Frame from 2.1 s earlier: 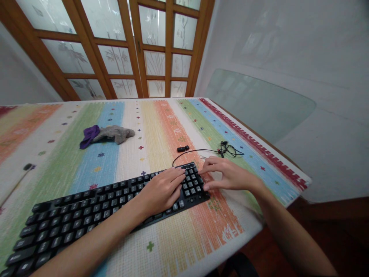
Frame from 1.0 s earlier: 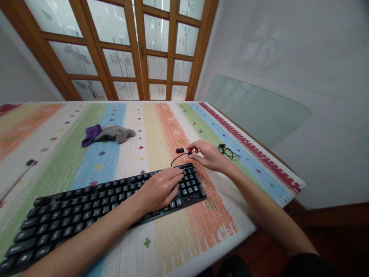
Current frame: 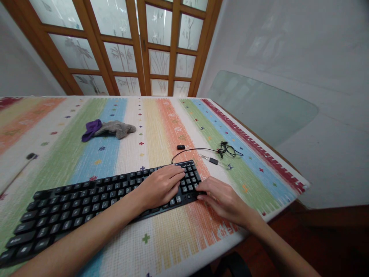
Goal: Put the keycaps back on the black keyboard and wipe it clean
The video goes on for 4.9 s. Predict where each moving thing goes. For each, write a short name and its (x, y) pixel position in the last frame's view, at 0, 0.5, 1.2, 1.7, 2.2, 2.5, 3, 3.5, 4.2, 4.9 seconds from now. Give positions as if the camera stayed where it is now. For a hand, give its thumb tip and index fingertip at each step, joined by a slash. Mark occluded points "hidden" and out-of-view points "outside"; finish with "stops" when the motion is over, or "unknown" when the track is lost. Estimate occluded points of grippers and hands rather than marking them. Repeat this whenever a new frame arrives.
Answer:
black keycap: (180, 147) (180, 147) (180, 147) (180, 147) (180, 147) (181, 154) (190, 195) stops
left hand: (179, 183)/(187, 177) (179, 183)/(187, 178) (179, 183)/(187, 177) (179, 183)/(187, 177) (178, 178)/(183, 172) (178, 177)/(181, 169) (187, 200)/(186, 196) (187, 202)/(185, 200) stops
right hand: (201, 196)/(196, 193) (204, 196)/(195, 199) (201, 197)/(199, 203) (203, 159)/(200, 160) (182, 148)/(180, 148) (186, 155)/(184, 154) (196, 198)/(191, 197) (195, 201)/(192, 203) (199, 196)/(191, 201) (199, 196)/(192, 201)

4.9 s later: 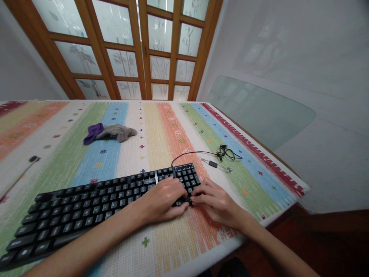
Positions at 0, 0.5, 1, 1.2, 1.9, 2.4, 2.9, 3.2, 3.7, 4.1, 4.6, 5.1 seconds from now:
wire keycap puller with black handle: (212, 163) (212, 163) (212, 163) (212, 163) (212, 163) (212, 162) (181, 150) (124, 149) (84, 151) (88, 150) stops
left hand: (188, 204)/(186, 202) (189, 203)/(183, 206) (189, 205)/(180, 209) (189, 205)/(179, 209) (163, 196)/(162, 200) (124, 199)/(132, 196) (125, 199)/(134, 189) (126, 200)/(134, 191) (126, 200)/(134, 191) (122, 199)/(131, 189) (120, 195)/(127, 186) (57, 179)/(67, 168)
right hand: (199, 199)/(191, 204) (196, 207)/(190, 204) (192, 209)/(188, 209) (193, 215)/(187, 209) (220, 186)/(215, 183) (211, 165)/(209, 164) (181, 154)/(181, 154) (122, 153)/(125, 150) (87, 152)/(89, 150) (131, 139)/(130, 130) (215, 144)/(218, 141) (206, 156)/(205, 154)

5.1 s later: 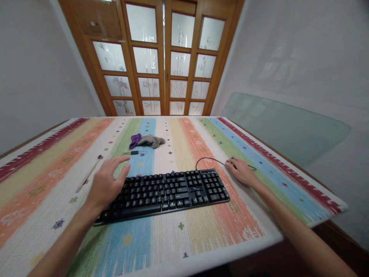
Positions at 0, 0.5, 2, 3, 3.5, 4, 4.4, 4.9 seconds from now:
black keyboard: (164, 192) (164, 193) (213, 159) (215, 151) stops
left hand: (129, 166)/(131, 161) (112, 213)/(104, 190) (178, 156)/(173, 130) (186, 143)/(181, 132) (184, 142)/(183, 143) (152, 154)/(150, 151) (160, 179)/(161, 165) (165, 189)/(167, 172)
right hand: (227, 164)/(225, 163) (214, 173)/(208, 170) (256, 175)/(259, 168) (239, 180)/(248, 165) (253, 156)/(249, 156) unknown

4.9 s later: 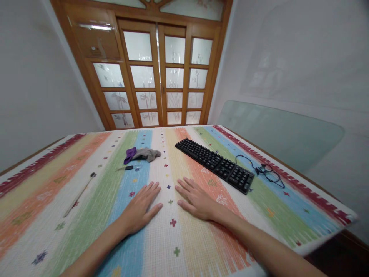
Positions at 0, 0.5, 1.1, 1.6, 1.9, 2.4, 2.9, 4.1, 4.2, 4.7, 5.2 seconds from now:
black keyboard: (210, 162) (210, 162) (210, 162) (210, 162) (210, 162) (210, 162) (210, 162) (209, 172) (209, 173) (188, 189) (191, 189)
left hand: (160, 206)/(162, 187) (159, 206)/(162, 188) (159, 205)/(162, 188) (160, 206)/(162, 188) (159, 206)/(163, 188) (160, 205)/(163, 188) (160, 206)/(162, 188) (156, 200)/(157, 183) (155, 200)/(156, 182) (152, 212)/(146, 175) (150, 215)/(149, 180)

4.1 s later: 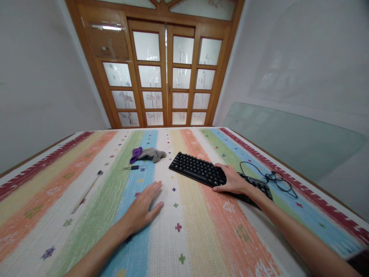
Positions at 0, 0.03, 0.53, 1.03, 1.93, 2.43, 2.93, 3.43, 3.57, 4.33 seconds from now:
black keyboard: (216, 177) (216, 178) (194, 193) (195, 193) (192, 196) stops
gray cleaning cloth: (153, 155) (153, 155) (153, 155) (149, 155) (144, 179) (149, 180) (164, 178) (174, 177) (179, 176) (204, 173)
left hand: (161, 203)/(163, 185) (160, 202)/(162, 184) (157, 215)/(152, 177) (155, 218)/(155, 181) (149, 219)/(146, 179) (148, 220)/(144, 175) stops
right hand: (214, 189)/(213, 167) (215, 192)/(213, 169) (199, 208)/(188, 178) (148, 163)/(145, 158) (150, 186)/(142, 187) (159, 185)/(151, 189) (175, 183)/(166, 188) (184, 181)/(176, 185) (189, 180)/(182, 185) (214, 178)/(208, 183)

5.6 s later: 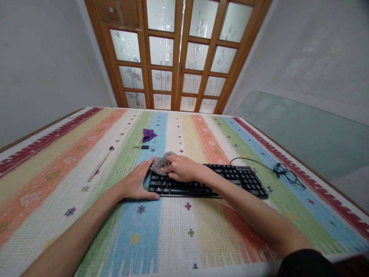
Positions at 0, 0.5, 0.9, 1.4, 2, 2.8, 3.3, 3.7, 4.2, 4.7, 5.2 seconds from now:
gray cleaning cloth: (163, 164) (185, 164) (203, 165) (223, 166) (174, 164) (160, 181) (165, 172) (166, 188) (173, 171) (176, 183) (176, 173)
right hand: (167, 174)/(163, 174) (191, 173)/(183, 172) (210, 172)/(201, 172) (230, 173)/(222, 174) (183, 169)/(177, 165) (158, 202)/(154, 193) (166, 184)/(162, 175) (166, 207)/(161, 199) (170, 186)/(164, 176) (180, 207)/(168, 198) (174, 187)/(169, 174)

